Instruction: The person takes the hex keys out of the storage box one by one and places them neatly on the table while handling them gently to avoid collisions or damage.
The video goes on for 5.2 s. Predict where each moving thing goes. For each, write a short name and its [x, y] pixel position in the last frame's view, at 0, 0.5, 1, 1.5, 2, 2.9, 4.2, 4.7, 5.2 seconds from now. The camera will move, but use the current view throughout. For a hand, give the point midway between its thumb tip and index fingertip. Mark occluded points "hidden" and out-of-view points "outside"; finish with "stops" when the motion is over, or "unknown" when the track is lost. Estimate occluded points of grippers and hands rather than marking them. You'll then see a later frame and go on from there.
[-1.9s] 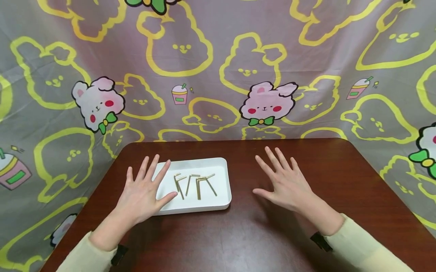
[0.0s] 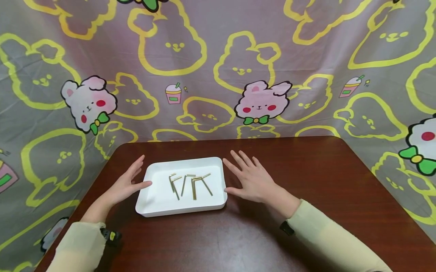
left hand: [147, 168] [149, 174] [149, 181] [148, 181] unknown
right hand: [224, 175] [221, 176] [218, 176] [214, 177] [212, 173] [204, 168] [204, 174] stops

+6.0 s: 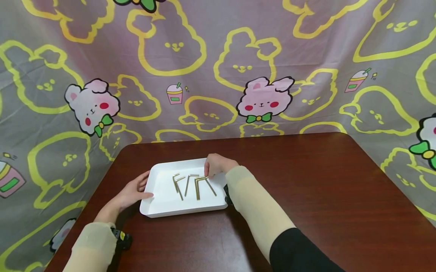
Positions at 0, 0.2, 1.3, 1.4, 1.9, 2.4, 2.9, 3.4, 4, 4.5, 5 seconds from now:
brass L-shaped hex key: [210, 185] [210, 185] [209, 186] [209, 186] [205, 186] [205, 186] [203, 182] [202, 179] [205, 176] [212, 172] [220, 168]
right hand: [209, 178] [208, 178] [209, 177] [208, 177] [205, 175] [204, 175] [202, 173] [201, 171] [203, 167] [210, 164] [220, 161]

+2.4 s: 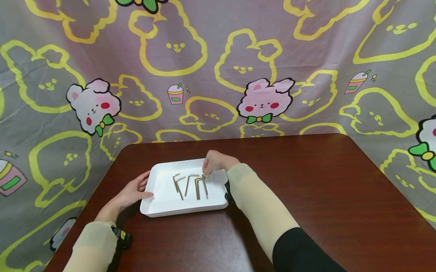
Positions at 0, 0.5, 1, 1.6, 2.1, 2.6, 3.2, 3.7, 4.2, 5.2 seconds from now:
brass L-shaped hex key: [205, 186] [204, 182] [202, 179] [205, 176] [212, 172] [220, 169] [231, 169] [237, 170] [240, 173] [244, 176]
right hand: [204, 175] [203, 173] [201, 171] [203, 167] [211, 164] [220, 161] [231, 162] [238, 163] [241, 166] [245, 169]

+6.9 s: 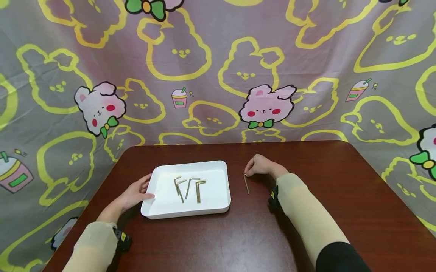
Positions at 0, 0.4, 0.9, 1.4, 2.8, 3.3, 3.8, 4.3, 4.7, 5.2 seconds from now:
right hand: [246, 175] [245, 174] [239, 168] [228, 159] [201, 171] [198, 177] [199, 181] [200, 183] stops

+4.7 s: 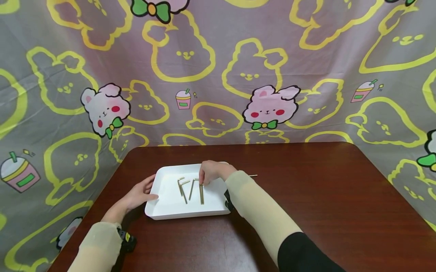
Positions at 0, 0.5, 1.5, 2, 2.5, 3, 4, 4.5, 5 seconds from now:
brass L-shaped hex key: [202, 193] [203, 192] [204, 193] [204, 193] [205, 192] [206, 189] [207, 181] [210, 176] [218, 169]
right hand: [203, 185] [205, 185] [205, 185] [206, 184] [206, 183] [203, 180] [204, 173] [207, 168] [216, 161]

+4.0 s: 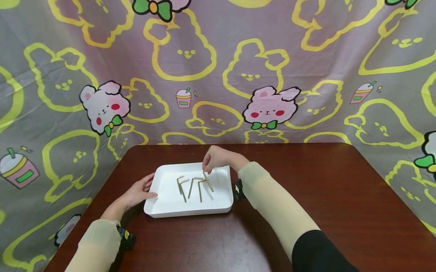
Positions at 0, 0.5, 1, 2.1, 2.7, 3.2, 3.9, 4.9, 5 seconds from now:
brass L-shaped hex key: [207, 180] [210, 175] [217, 169] [248, 162] [261, 166] [268, 170] [267, 178] [262, 181] [262, 181]
right hand: [204, 172] [207, 167] [216, 161] [247, 153] [262, 157] [269, 162] [268, 170] [261, 175] [261, 175]

